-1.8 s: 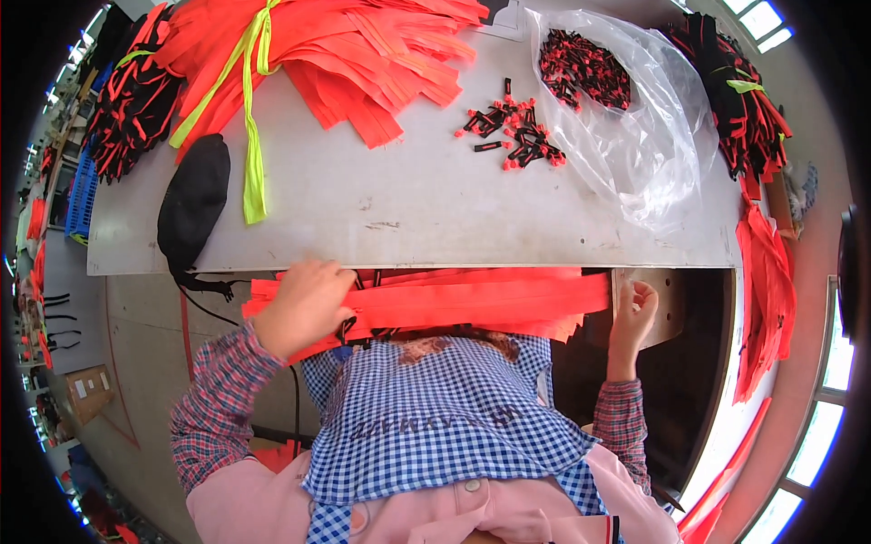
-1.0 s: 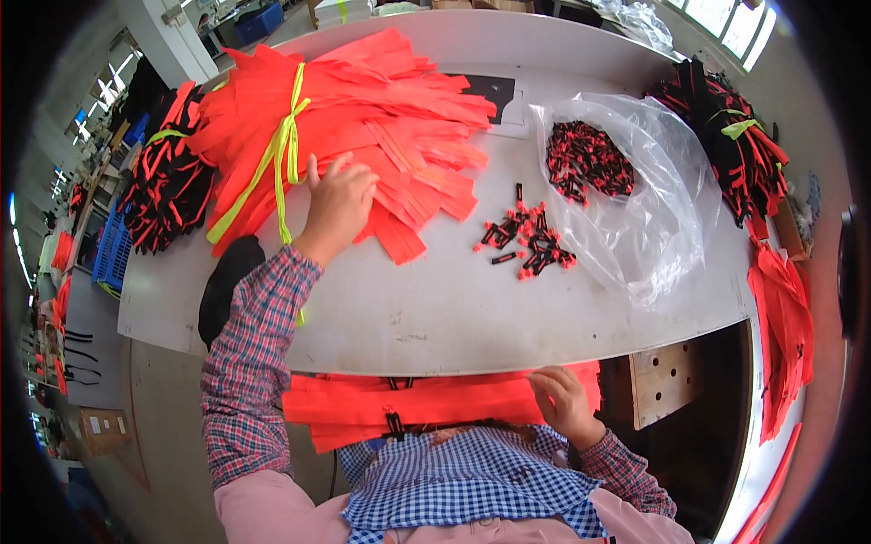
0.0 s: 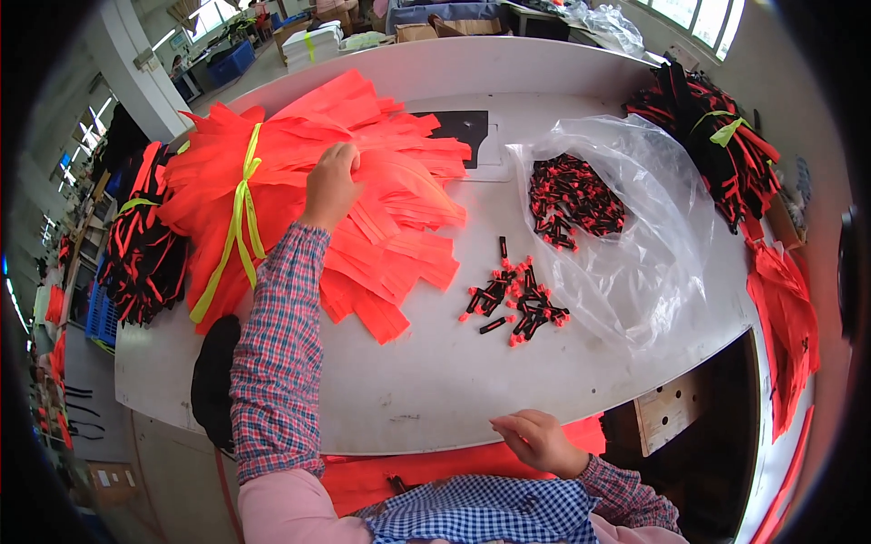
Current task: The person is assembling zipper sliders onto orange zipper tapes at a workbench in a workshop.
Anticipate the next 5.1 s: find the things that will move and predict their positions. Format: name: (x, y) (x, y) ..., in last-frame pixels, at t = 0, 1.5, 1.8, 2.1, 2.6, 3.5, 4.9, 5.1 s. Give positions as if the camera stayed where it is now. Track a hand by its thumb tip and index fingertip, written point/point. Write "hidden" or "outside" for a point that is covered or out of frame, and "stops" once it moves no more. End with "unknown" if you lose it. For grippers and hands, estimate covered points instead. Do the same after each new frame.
orange zipper tape: (357, 163) (343, 449) (353, 449) (353, 448) (364, 451) (354, 445) (353, 456) (352, 456)
black and orange zipper slider: hidden hidden hidden hidden hidden (530, 348) (463, 461) (455, 467)
loose pile of black and orange sliders: (517, 299) (517, 299) (517, 299) (517, 299) (517, 299) (502, 318) (500, 335) (500, 335)
left hand: (357, 182)/(358, 163) (435, 473)/(438, 461) (437, 470)/(438, 464) (438, 467)/(437, 461) (450, 467)/(450, 458) (440, 462)/(440, 451) (445, 476)/(444, 466) (445, 477)/(444, 466)
right hand: (503, 433)/(495, 421) (449, 470)/(446, 466) (448, 461)/(446, 463) (452, 466)/(454, 462) (463, 428)/(467, 427) (532, 358)/(536, 343) (467, 475)/(456, 463) (463, 476)/(454, 463)

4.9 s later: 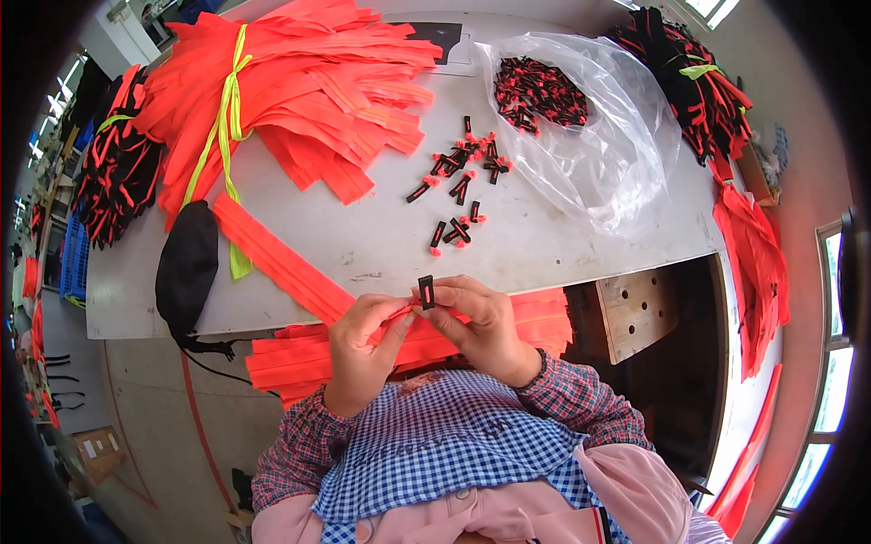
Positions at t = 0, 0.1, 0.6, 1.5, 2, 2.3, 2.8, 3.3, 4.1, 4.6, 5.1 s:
orange zipper tape: (310, 288) (309, 287) (305, 276) (314, 282) (313, 281) (324, 279) (328, 284) (322, 286) (324, 288) (307, 290) (397, 298)
black and orange zipper slider: (426, 294) (418, 299) (407, 331) (376, 322) (374, 322) (371, 341) (380, 351) (383, 346) (397, 333) (405, 325) (363, 319)
left hand: (407, 317)/(405, 302) (407, 316)/(405, 300) (400, 310)/(402, 288) (399, 325)/(409, 301) (409, 328)/(411, 297) (406, 343)/(407, 315) (405, 352)/(412, 328) (408, 349)/(414, 330) (428, 347)/(424, 331) (435, 333)/(424, 316) (385, 330)/(371, 312)
right hand: (430, 315)/(418, 293) (426, 314)/(416, 293) (421, 310)/(415, 285) (418, 320)/(416, 322) (419, 321)/(407, 309) (416, 344)/(409, 322) (416, 357)/(411, 331) (419, 357)/(414, 332) (420, 355)/(427, 341) (428, 320)/(436, 315) (673, 178)/(646, 157)

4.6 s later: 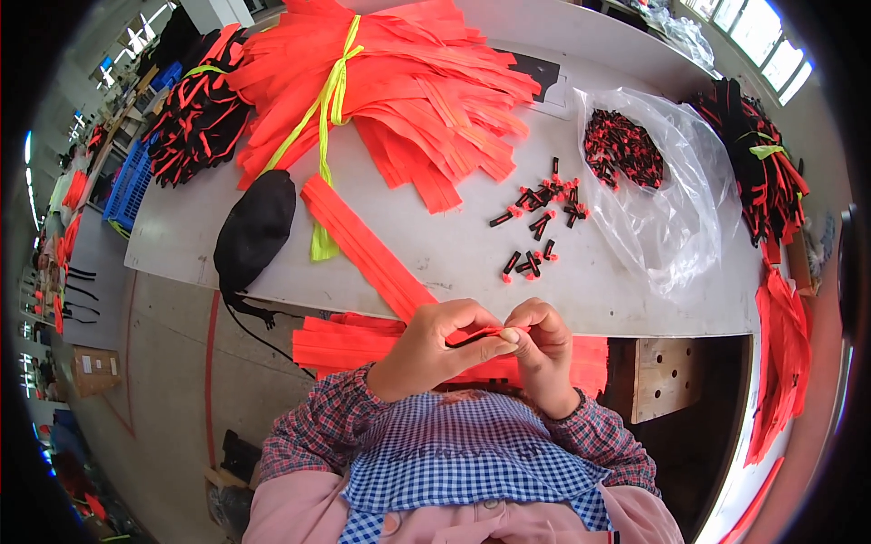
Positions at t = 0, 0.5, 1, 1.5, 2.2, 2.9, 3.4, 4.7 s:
orange zipper tape: (395, 282) (473, 311) (515, 300) (476, 331) (467, 358) (484, 354) (498, 354) (494, 364)
black and orange zipper slider: (472, 337) (426, 323) (472, 279) (486, 319) (494, 333) (502, 347) stops
left hand: (507, 349)/(498, 332) (448, 338)/(438, 318) (354, 277)/(350, 261) (381, 263)/(377, 227) (474, 326)/(480, 311) (459, 334)/(463, 323) (452, 323)/(454, 311) (481, 337)/(490, 321)
right hand: (500, 336)/(508, 333) (730, 254)/(712, 232) (713, 314)/(702, 322) (590, 348)/(599, 331) (491, 328)/(495, 321) (487, 304)/(484, 321) (553, 260)/(558, 257) (506, 348)/(507, 321)

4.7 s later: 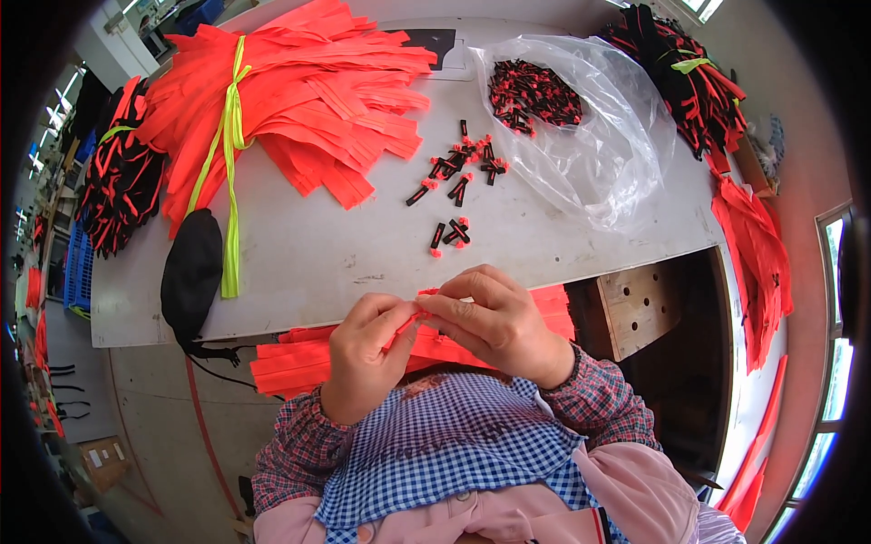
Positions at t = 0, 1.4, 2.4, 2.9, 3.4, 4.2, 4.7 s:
orange zipper tape: (429, 345) (431, 347) (433, 351) (435, 351) (414, 357) (412, 351) (409, 350)
black and orange zipper slider: hidden (417, 318) (395, 334) (403, 337) (401, 335) (408, 343) hidden
left hand: (411, 321)/(413, 303) (409, 315)/(412, 288) (402, 322)/(412, 298) (410, 334)/(417, 300) (401, 336)/(408, 315) (405, 345)/(412, 328) (407, 342)/(411, 324)
right hand: (437, 326)/(426, 299) (443, 307)/(431, 289) (427, 320)/(434, 323) (426, 324)/(431, 326) (416, 349)/(412, 324) (419, 359)/(415, 336) (411, 359)/(418, 342)

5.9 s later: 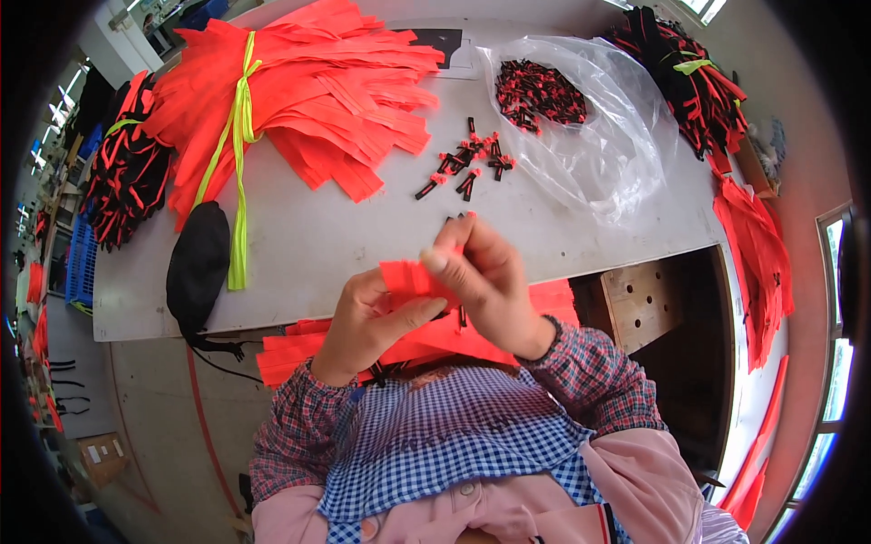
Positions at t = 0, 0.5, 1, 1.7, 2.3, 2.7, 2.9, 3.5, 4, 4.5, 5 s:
orange zipper tape: (425, 326) (441, 297) (392, 231) (420, 345) (423, 334) stops
orange zipper tape: hidden hidden hidden hidden hidden hidden hidden hidden (313, 93) (310, 110) (349, 250)
left hand: (436, 303)/(439, 287) (456, 334)/(454, 317) (354, 290)/(355, 264) (369, 378)/(372, 352) (338, 335)/(335, 317) (331, 186)/(333, 169) (320, 121)/(319, 107) (358, 121)/(356, 109) (317, 101)/(305, 83) (312, 114)/(299, 107) (372, 273)/(364, 237)
right hand: (438, 250)/(440, 253) (441, 120)/(441, 135) (708, 35)/outside (504, 305)/(503, 291) (447, 201)/(439, 183) (441, 197)/(441, 186) (459, 210)/(457, 194) (473, 232)/(468, 220) (468, 243)/(464, 233) (445, 260)/(443, 250) (395, 241)/(389, 236)

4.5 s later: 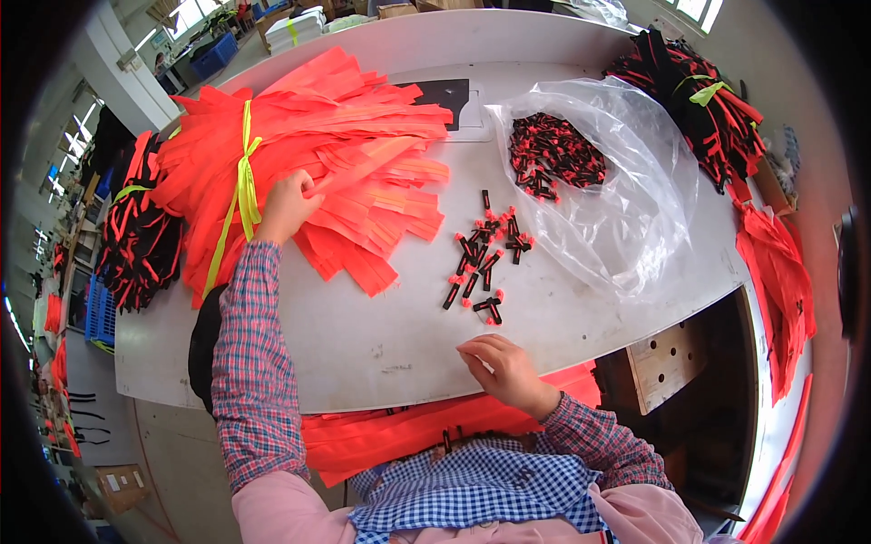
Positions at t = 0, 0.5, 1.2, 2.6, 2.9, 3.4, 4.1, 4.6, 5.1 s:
orange zipper tape: (320, 190) (369, 365) (346, 391) (350, 388) (351, 387) (356, 391) (348, 384) stops
black and orange zipper slider: (494, 313) (494, 313) (494, 313) (494, 313) (494, 313) (494, 313) (494, 313) (497, 319) (483, 416)
left hand: (322, 195)/(307, 188) (394, 382)/(383, 351) (418, 417)/(419, 395) (422, 418)/(421, 407) (422, 417)/(420, 404) (433, 415)/(433, 402) (414, 417)/(414, 403) (420, 418)/(420, 404) (424, 415)/(422, 402)
right hand: (467, 360)/(464, 351) (415, 361)/(408, 351) (430, 414)/(424, 406) (490, 324)/(493, 319) (492, 339)/(494, 338) (545, 360)/(545, 350) (555, 400)/(565, 393) (501, 327)/(498, 317) (488, 412)/(481, 399)

